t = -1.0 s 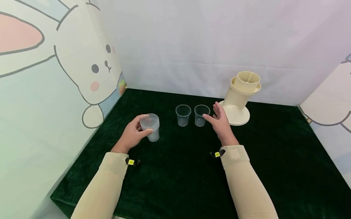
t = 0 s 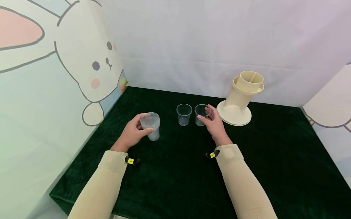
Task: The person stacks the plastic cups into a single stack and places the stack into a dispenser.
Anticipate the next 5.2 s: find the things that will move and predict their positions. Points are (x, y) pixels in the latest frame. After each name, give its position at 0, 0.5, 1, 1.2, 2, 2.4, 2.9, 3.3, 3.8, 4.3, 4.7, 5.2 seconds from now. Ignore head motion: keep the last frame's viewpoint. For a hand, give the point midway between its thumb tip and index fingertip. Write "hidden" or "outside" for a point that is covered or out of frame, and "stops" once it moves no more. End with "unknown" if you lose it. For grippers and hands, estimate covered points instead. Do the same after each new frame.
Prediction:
clear plastic cup: (202, 115) (203, 114) (204, 112) (204, 111) (204, 108) (196, 104) (175, 101) (162, 104) (148, 108) (145, 111) (146, 110) (149, 115)
right hand: (205, 109) (206, 108) (208, 105) (208, 104) (208, 98) (198, 94) (177, 92) (162, 95) (146, 100) (143, 102) (144, 102) (148, 107)

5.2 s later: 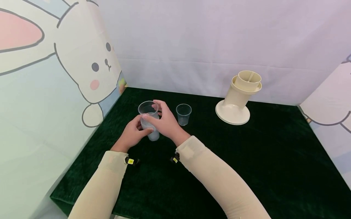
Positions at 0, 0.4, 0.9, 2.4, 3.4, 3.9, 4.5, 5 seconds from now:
clear plastic cup: (150, 115) (151, 121) (152, 124) hidden hidden hidden hidden hidden
right hand: (148, 107) (149, 114) (151, 117) (173, 110) (190, 101) (190, 103) (183, 104) (183, 107)

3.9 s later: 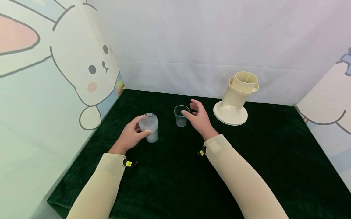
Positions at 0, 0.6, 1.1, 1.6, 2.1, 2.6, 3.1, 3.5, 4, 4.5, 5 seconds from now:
clear plastic cup: (182, 116) (182, 116) (181, 116) (181, 116) (181, 116) (178, 114) (171, 109) (162, 106) (151, 106) (148, 109) (149, 116)
right hand: (187, 104) (181, 106) (180, 108) (179, 109) (179, 109) (176, 106) (168, 100) (158, 96) (145, 96) (141, 99) (143, 107)

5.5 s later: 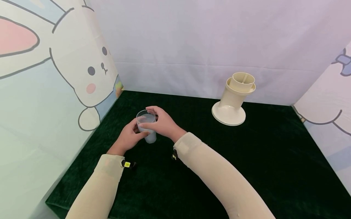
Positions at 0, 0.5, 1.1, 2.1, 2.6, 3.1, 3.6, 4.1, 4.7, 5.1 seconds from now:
stack of translucent plastic cups: (149, 130) (149, 129) (149, 128) (148, 127) (154, 128) (169, 127) (188, 127) (205, 118) (226, 93) (235, 81)
left hand: (146, 124) (146, 124) (146, 124) (142, 123) (148, 123) (164, 121) (185, 121) (203, 110) (225, 82) (234, 66)
right hand: (142, 115) (147, 117) (147, 118) (149, 121) (154, 120) (171, 119) (192, 119) (210, 108) (234, 81) (245, 64)

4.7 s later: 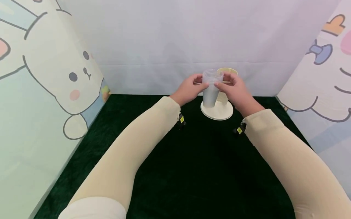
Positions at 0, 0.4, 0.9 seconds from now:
stack of translucent plastic cups: (211, 89) (218, 76) (228, 61)
left hand: (209, 78) (216, 62) (226, 45)
right hand: (217, 76) (226, 59) (237, 43)

